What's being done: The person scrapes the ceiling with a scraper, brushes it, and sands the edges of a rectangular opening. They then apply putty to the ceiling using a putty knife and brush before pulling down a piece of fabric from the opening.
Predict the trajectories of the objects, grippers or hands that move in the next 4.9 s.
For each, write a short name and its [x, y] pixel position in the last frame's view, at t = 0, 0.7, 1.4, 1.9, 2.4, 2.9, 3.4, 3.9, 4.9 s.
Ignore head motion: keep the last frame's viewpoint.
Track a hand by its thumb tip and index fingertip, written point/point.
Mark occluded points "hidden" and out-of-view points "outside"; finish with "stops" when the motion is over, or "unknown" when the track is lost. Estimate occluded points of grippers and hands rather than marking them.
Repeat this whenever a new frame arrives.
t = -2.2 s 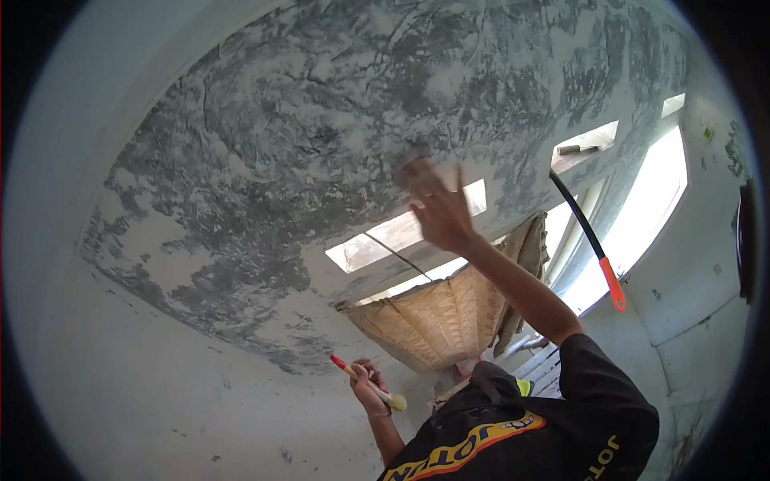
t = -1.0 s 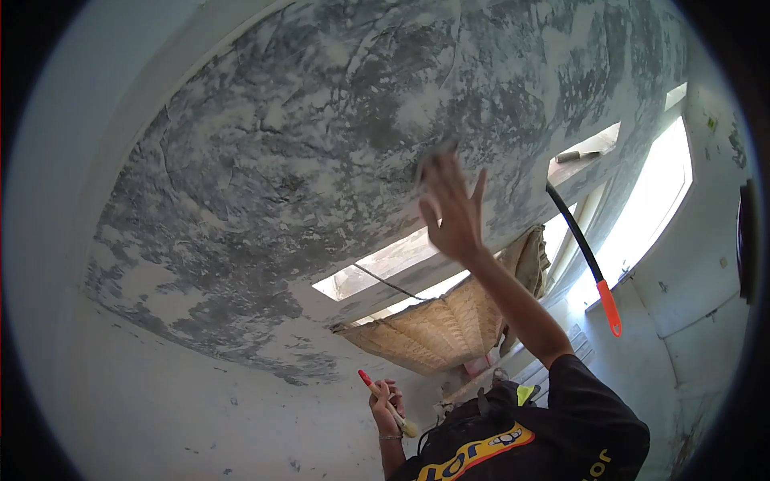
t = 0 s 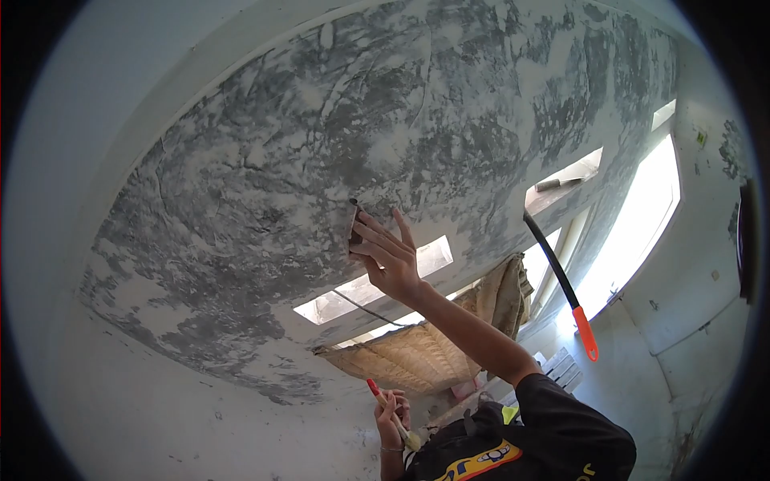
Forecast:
red-handled paintbrush: [395, 416] [411, 402] [381, 389] [385, 376] [412, 393] [383, 380] [394, 392] [416, 400] [399, 388]
folded piece of sandpaper: [356, 231] [431, 276] [408, 355] [420, 352] [416, 370] [429, 373] [437, 377] [440, 387] [445, 395]
left hand: [389, 396]/[398, 394] [407, 390]/[415, 387] [368, 390]/[380, 392] [388, 364]/[390, 383] [400, 398]/[406, 405] [369, 373]/[381, 384] [392, 388]/[401, 396] [415, 397]/[422, 406] [389, 377]/[397, 390]
right hand: [357, 252]/[357, 253] [468, 274]/[446, 272] [435, 341]/[421, 349] [443, 342]/[429, 351] [442, 356]/[430, 365] [450, 358]/[441, 369] [454, 359]/[442, 369] [445, 399]/[428, 380] [443, 395]/[433, 375]

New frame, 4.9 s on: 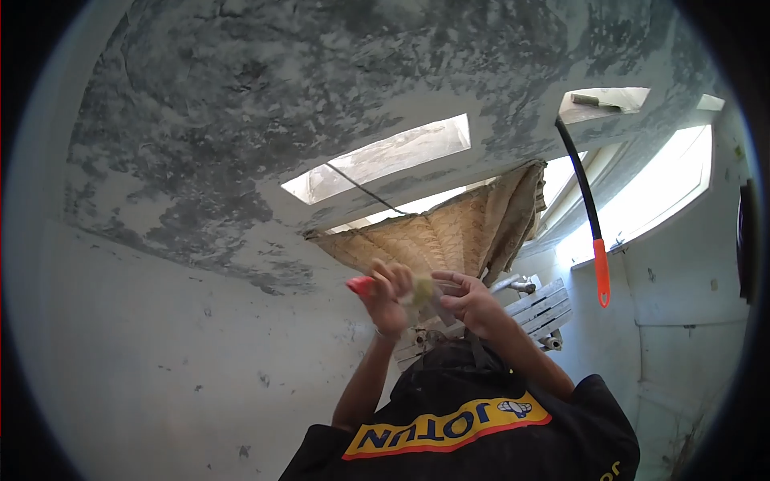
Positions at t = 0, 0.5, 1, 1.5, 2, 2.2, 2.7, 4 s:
red-handled paintbrush: [391, 287] [376, 299] [383, 302] [401, 292] [414, 276] [418, 262] [383, 166] [514, 129]
folded piece of sandpaper: [443, 303] [441, 280] [424, 268] [414, 265] [430, 268] [431, 285] [412, 291] [419, 303]
left hand: [381, 273]/[389, 290] [363, 288]/[379, 306] [366, 296]/[376, 307] [404, 273]/[411, 277] [439, 298]/[434, 290] [440, 293]/[435, 279] [420, 296]/[415, 296] [425, 308]/[420, 309]
right hand: [440, 303]/[432, 277] [450, 276]/[438, 260] [441, 257]/[437, 259] [411, 275]/[405, 255] [414, 267]/[411, 262] [425, 246]/[423, 246] [393, 189]/[390, 184] [510, 161]/[513, 156]

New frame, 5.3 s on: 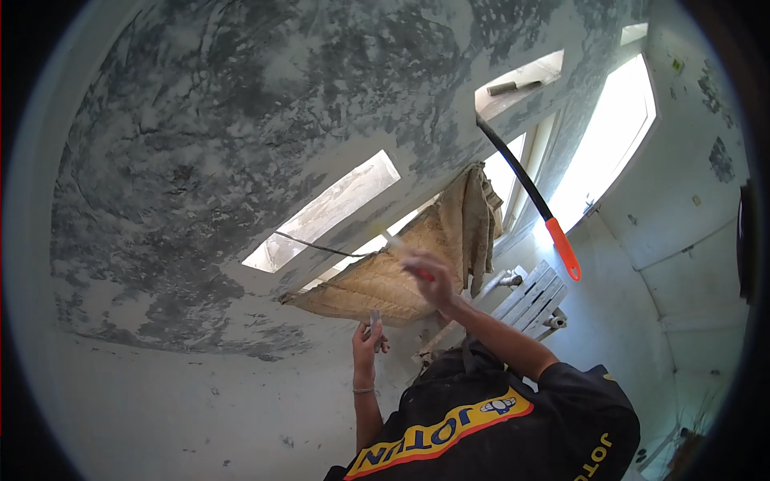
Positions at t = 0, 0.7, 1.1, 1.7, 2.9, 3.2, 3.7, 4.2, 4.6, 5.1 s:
red-handled paintbrush: [402, 251] [369, 212] [380, 199] [358, 204] [346, 202] [321, 239] [326, 223] [335, 227] [354, 195] [301, 242]
folded piece of sandpaper: [374, 327] [381, 328] [383, 336] [371, 352] [348, 380] [335, 385] [319, 391] [352, 326] [321, 284] [312, 292]
thin black cable: [320, 248] [320, 248] [320, 248] [320, 248] [320, 248] [320, 248] [320, 248] [320, 248] [320, 248] [289, 260]
left hand: [379, 322]/[380, 329] [382, 325]/[385, 326] [387, 334]/[390, 336] [374, 353]/[377, 356] [351, 378]/[357, 381] [335, 382]/[341, 384] [318, 382]/[329, 381] [351, 319]/[362, 313] [318, 276]/[320, 267] [308, 282]/[319, 282]
right hand: [404, 267]/[404, 264] [385, 223]/[374, 222] [395, 208]/[381, 206] [368, 217]/[359, 217] [349, 205]/[343, 203] [331, 245]/[326, 244] [329, 222]/[320, 224] [350, 235]/[343, 233] [358, 200]/[350, 198] [311, 242]/[301, 245]

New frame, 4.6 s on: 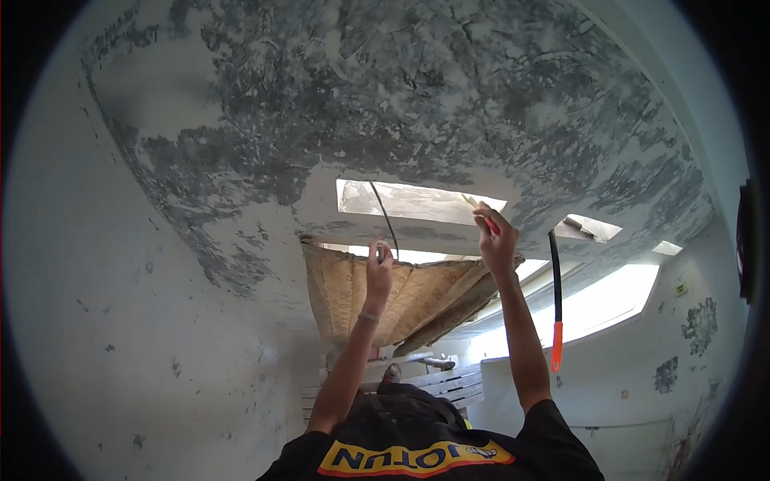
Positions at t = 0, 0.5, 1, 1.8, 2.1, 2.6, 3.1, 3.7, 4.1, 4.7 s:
red-handled paintbrush: [481, 214] [430, 211] [436, 206] [382, 207] [404, 209] [362, 242] [362, 230] [374, 234] [399, 246] [492, 225]
folded piece of sandpaper: [380, 254] [367, 255] [372, 254] hidden hidden [451, 253] [446, 268] [388, 347] [368, 347] [365, 355]
thin black cable: [386, 218] [367, 214] [369, 213] [408, 199] [420, 199] [426, 205] [430, 213] [430, 227] stops
left hand: [387, 245]/[389, 240] [373, 244]/[380, 251] [376, 246]/[383, 249] [442, 248]/[428, 228] [451, 248]/[434, 231] [454, 243]/[432, 226] [452, 275]/[441, 255] [384, 332]/[389, 333] [376, 344]/[384, 347] [371, 354]/[377, 359]
right hand: [480, 219]/[477, 214] [437, 218]/[430, 214] [440, 208]/[436, 204] [389, 218]/[383, 211] [405, 213]/[397, 208] [372, 261]/[361, 256] [368, 245]/[357, 245] [384, 244]/[376, 241] [397, 271]/[393, 265] [481, 229]/[480, 228]

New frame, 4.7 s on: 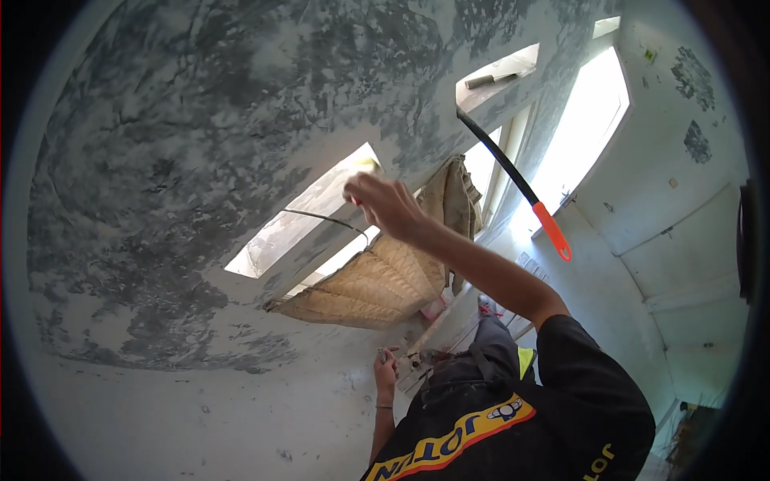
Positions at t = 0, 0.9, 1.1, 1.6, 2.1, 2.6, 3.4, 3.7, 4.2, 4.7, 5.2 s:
red-handled paintbrush: [363, 185] [566, 109] [517, 81] [513, 72] [513, 96] [564, 138] [528, 77] [516, 97] [537, 91] [519, 152] [505, 169]
folded piece of sandpaper: [384, 356] [476, 257] [522, 227] [536, 221] [540, 218] [536, 222] [527, 226] [534, 222] [531, 226] [527, 224] [511, 246]
long black tool with orange handle: [520, 180] [520, 180] [520, 180] [511, 165] [514, 163] [512, 163] [506, 166] [509, 162] [505, 166] [503, 165] [509, 173]
left hand: [389, 352]/[397, 351] [485, 245]/[494, 249] [533, 214]/[533, 221] [558, 210]/[548, 215] [558, 205]/[549, 218] [553, 208]/[546, 215] [543, 215]/[538, 225] [549, 211]/[543, 219] [542, 214]/[540, 219] [537, 217]/[536, 224] [497, 233]/[513, 232]
right hand: [356, 199]/[351, 201] [577, 119]/[575, 115] [520, 89]/[517, 83] [514, 76]/[512, 74] [515, 102]/[514, 100] [563, 140]/[561, 135] [531, 79]/[531, 76] [519, 101]/[519, 98] [544, 97]/[544, 94] [517, 150]/[517, 147] [502, 167]/[502, 166]

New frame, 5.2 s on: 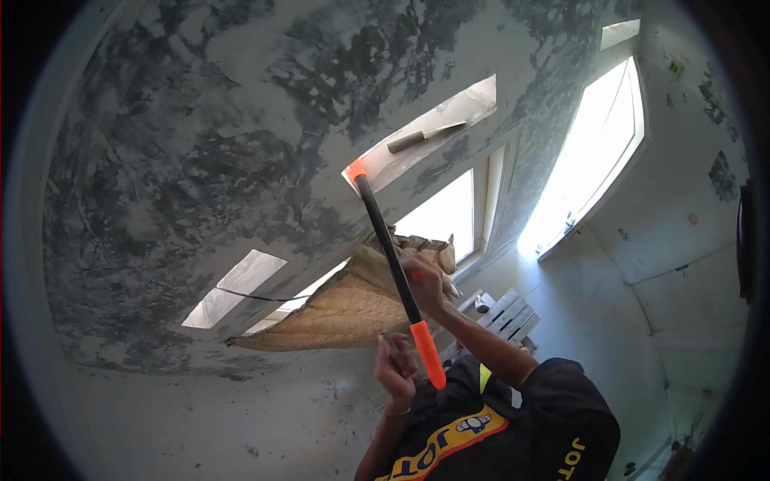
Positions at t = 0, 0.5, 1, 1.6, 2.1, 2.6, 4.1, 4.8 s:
red-handled paintbrush: [409, 266] [410, 273] [377, 281] [338, 288] [276, 320] [238, 375] [182, 365] [176, 368]
folded piece of sandpaper: [392, 355] [356, 373] [343, 385] [322, 408] [287, 418] [273, 425] [257, 418] [265, 422]
left hand: [377, 341]/[401, 339] [339, 363]/[356, 357] [326, 378]/[340, 374] [308, 401]/[320, 404] [275, 413]/[285, 414] [261, 419]/[271, 419] [247, 413]/[256, 413] [255, 416]/[263, 416]
right hand: [408, 262]/[405, 263] [398, 267]/[397, 266] [396, 263]/[396, 257] [341, 299]/[338, 296] [283, 328]/[278, 327] [245, 378]/[241, 379] [192, 374]/[188, 376] [185, 376]/[180, 378]

